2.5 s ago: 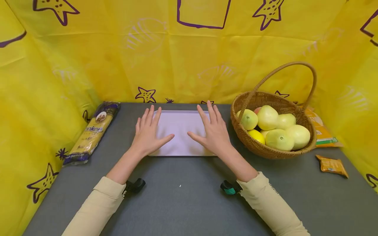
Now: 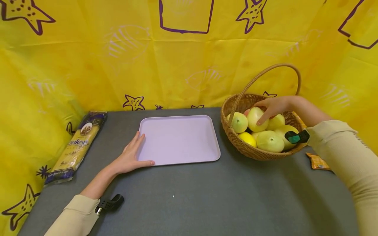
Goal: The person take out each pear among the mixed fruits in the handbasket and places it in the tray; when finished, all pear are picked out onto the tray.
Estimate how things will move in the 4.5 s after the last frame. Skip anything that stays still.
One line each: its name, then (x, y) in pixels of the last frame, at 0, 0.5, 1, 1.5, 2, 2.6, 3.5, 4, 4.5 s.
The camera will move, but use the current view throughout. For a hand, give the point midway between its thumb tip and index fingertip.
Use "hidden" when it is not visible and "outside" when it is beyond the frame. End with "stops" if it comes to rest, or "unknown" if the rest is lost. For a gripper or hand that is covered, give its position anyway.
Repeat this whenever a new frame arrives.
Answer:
pale yellow pear: (258, 119) (257, 120) (259, 116) (259, 114) (259, 118) (226, 132) (179, 131) (165, 127) (156, 124)
right hand: (254, 116) (254, 116) (257, 113) (259, 112) (258, 116) (225, 128) (176, 129) (162, 124) (153, 121)

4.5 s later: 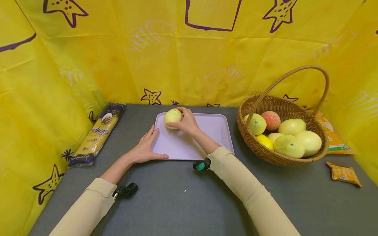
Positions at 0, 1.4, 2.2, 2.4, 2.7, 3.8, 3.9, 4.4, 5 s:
right hand: (169, 116) (164, 117) (170, 118) (174, 120) (179, 122) (217, 139) (223, 140) (251, 139) (278, 136)

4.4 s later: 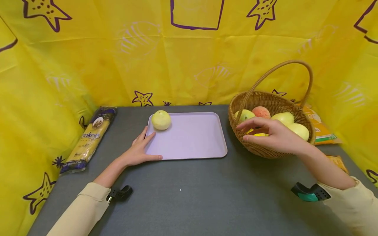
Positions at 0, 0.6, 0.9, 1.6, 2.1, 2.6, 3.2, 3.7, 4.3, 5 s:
pale yellow pear: (278, 139) (278, 139) (278, 139) (277, 139) (277, 134) (271, 131) (256, 126) (234, 127) (212, 127) (197, 126)
right hand: (242, 135) (267, 130) (273, 136) (274, 139) (276, 130) (271, 126) (256, 122) (233, 122) (211, 123) (194, 122)

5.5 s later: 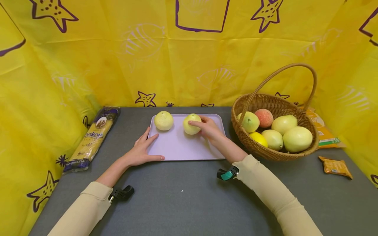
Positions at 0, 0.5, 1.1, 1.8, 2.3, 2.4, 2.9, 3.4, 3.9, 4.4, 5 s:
right hand: (189, 119) (187, 116) (186, 115) (188, 115) (190, 119) (191, 120) (193, 127) (205, 133) (222, 136) (246, 130) (256, 114)

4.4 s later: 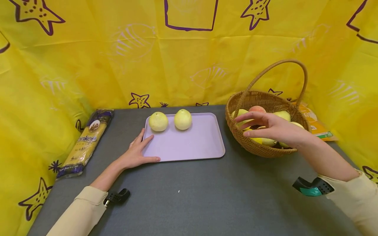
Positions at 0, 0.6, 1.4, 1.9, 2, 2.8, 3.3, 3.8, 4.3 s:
yellow-green pear with stem: (242, 116) (242, 116) (242, 116) (242, 119) (242, 119) (247, 117) (254, 116) (259, 117) (258, 120)
right hand: (240, 128) (250, 112) (244, 112) (238, 120) (238, 120) (242, 117) (250, 114) (258, 115) (258, 117)

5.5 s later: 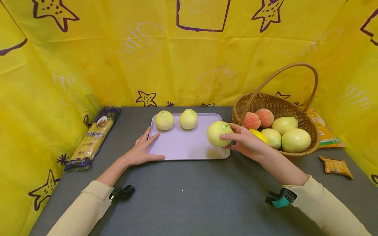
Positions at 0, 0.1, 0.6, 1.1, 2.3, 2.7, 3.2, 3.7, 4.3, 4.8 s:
yellow-green pear with stem: (220, 134) (217, 134) (212, 129) (211, 123) (211, 120) stops
right hand: (218, 131) (216, 131) (210, 125) (211, 119) (212, 116) (214, 119) (214, 126) (214, 135) (227, 139) (250, 130)

